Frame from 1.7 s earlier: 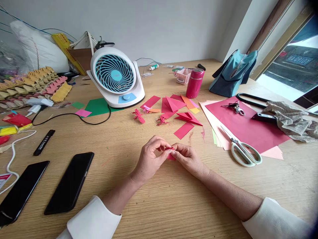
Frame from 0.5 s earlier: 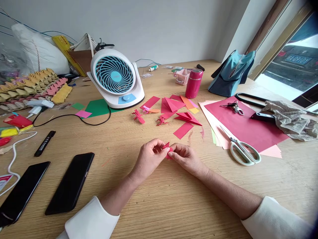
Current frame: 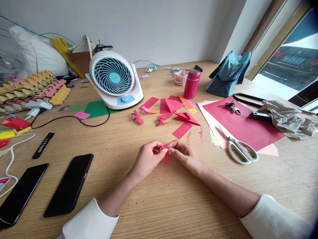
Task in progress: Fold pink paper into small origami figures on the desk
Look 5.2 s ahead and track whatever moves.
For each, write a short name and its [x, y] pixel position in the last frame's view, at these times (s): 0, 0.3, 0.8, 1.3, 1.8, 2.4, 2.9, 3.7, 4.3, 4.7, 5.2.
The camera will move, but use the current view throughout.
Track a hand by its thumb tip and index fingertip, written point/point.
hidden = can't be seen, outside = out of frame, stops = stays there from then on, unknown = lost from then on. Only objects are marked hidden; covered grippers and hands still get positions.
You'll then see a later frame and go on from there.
small folded pink origami paper: [165, 153] [163, 150] [164, 149] [157, 146] [152, 144] [150, 145] [149, 146] [149, 145] [149, 144] [149, 145] [151, 146]
white-handled scissors: [237, 145] [237, 145] [237, 145] [233, 144] [198, 147] [176, 174] [176, 174] [176, 173] [176, 172] [182, 163] [188, 152]
left hand: [169, 149]/[167, 154] [168, 152]/[165, 155] [170, 150]/[167, 148] [164, 146]/[162, 143] [158, 145]/[159, 136] [155, 145]/[157, 134] [155, 145]/[156, 136] [156, 145]/[156, 136] [155, 144]/[156, 135] [155, 143]/[155, 134] [159, 145]/[156, 138]
right hand: [169, 149]/[168, 151] [169, 149]/[171, 152] [171, 148]/[175, 152] [233, 149]/[235, 147] [200, 153]/[200, 152] [173, 181]/[175, 182] [171, 180]/[176, 184] [171, 179]/[179, 184] [171, 177]/[181, 184] [177, 165]/[185, 172] [189, 157]/[195, 161]

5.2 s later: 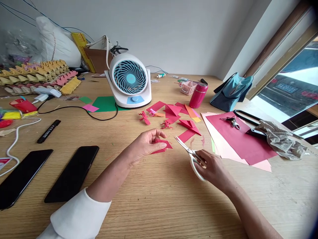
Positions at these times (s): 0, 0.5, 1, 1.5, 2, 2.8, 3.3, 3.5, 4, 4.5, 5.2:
small folded pink origami paper: [162, 145] [162, 143] [165, 147] [166, 150] [166, 150] [167, 147] [170, 145] [174, 151] [177, 153] [177, 156] [177, 157]
white-handled scissors: [193, 155] [190, 166] [190, 166] [190, 165] [190, 164] [209, 151] [216, 152] stops
left hand: [170, 145]/[166, 139] [170, 142]/[166, 139] [174, 146]/[170, 143] [175, 151]/[174, 147] [175, 150]/[174, 147] [176, 148]/[172, 145] [179, 145]/[172, 142] [182, 150]/[176, 148] [177, 152]/[176, 152] [179, 156]/[180, 156] [180, 156]/[179, 155]
right hand: [192, 161]/[198, 165] [186, 173]/[189, 176] [186, 172]/[190, 176] [186, 171]/[194, 174] [188, 170]/[195, 174] [209, 154]/[213, 156] [196, 150]/[194, 150] [182, 149]/[183, 153] [183, 154]/[182, 151] [182, 153]/[183, 156] [179, 155]/[181, 159]

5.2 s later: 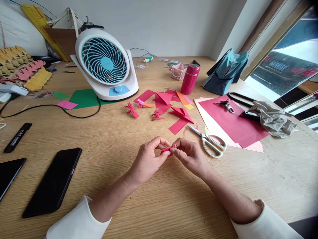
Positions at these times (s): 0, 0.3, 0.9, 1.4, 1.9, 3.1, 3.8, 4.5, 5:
right hand: [169, 149]/[172, 152] [172, 144]/[173, 152] [168, 150]/[170, 152] [166, 153]/[171, 155] stops

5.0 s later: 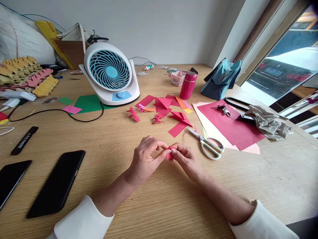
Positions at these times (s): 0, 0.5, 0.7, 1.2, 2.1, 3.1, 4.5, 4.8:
left hand: [169, 148]/[168, 150] [170, 150]/[170, 150] [167, 148]/[169, 150] [170, 150]/[169, 152] [165, 146]/[164, 153] [173, 150]/[168, 152] [167, 151]/[164, 155] [167, 149]/[165, 158]
right hand: [171, 149]/[169, 157] [172, 148]/[170, 154] [172, 148]/[171, 156] [172, 148]/[171, 156] [169, 151]/[169, 156] [170, 150]/[171, 154] [166, 154]/[168, 158] [167, 154]/[168, 158]

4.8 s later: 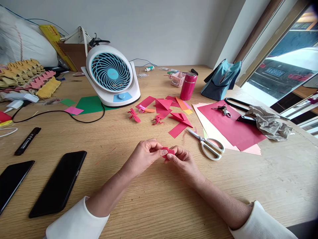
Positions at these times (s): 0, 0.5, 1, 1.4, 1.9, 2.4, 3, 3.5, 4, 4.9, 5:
left hand: [168, 150]/[165, 158] [170, 152]/[169, 157] [166, 144]/[166, 157] [168, 149]/[166, 153] [168, 151]/[166, 155] [168, 151]/[165, 155] [169, 153]/[166, 155] [167, 147]/[167, 151] [171, 146]/[170, 144] [166, 145]/[165, 147] [166, 145]/[166, 147]
right hand: [167, 154]/[168, 158] [165, 157]/[168, 160] [167, 154]/[169, 159] [166, 155]/[169, 158] [166, 156]/[170, 160] [166, 155]/[169, 161] [163, 158]/[169, 160] [164, 156]/[169, 160] [179, 149]/[174, 150] [169, 156]/[166, 149] [168, 157]/[167, 150]

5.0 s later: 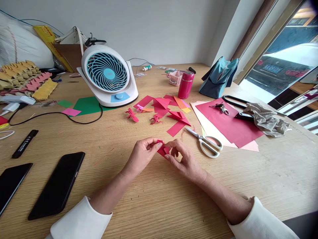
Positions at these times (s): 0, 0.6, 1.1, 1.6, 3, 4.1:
left hand: [164, 144]/[164, 146] [167, 148]/[167, 147] [160, 151]/[167, 138] [163, 150]/[168, 147] [169, 151]/[166, 151] [171, 152]/[170, 147]
right hand: [166, 155]/[164, 149] [168, 152]/[168, 152] [170, 147]/[170, 148] [170, 148]/[168, 150] [165, 150]/[169, 155] [174, 149]/[168, 150]

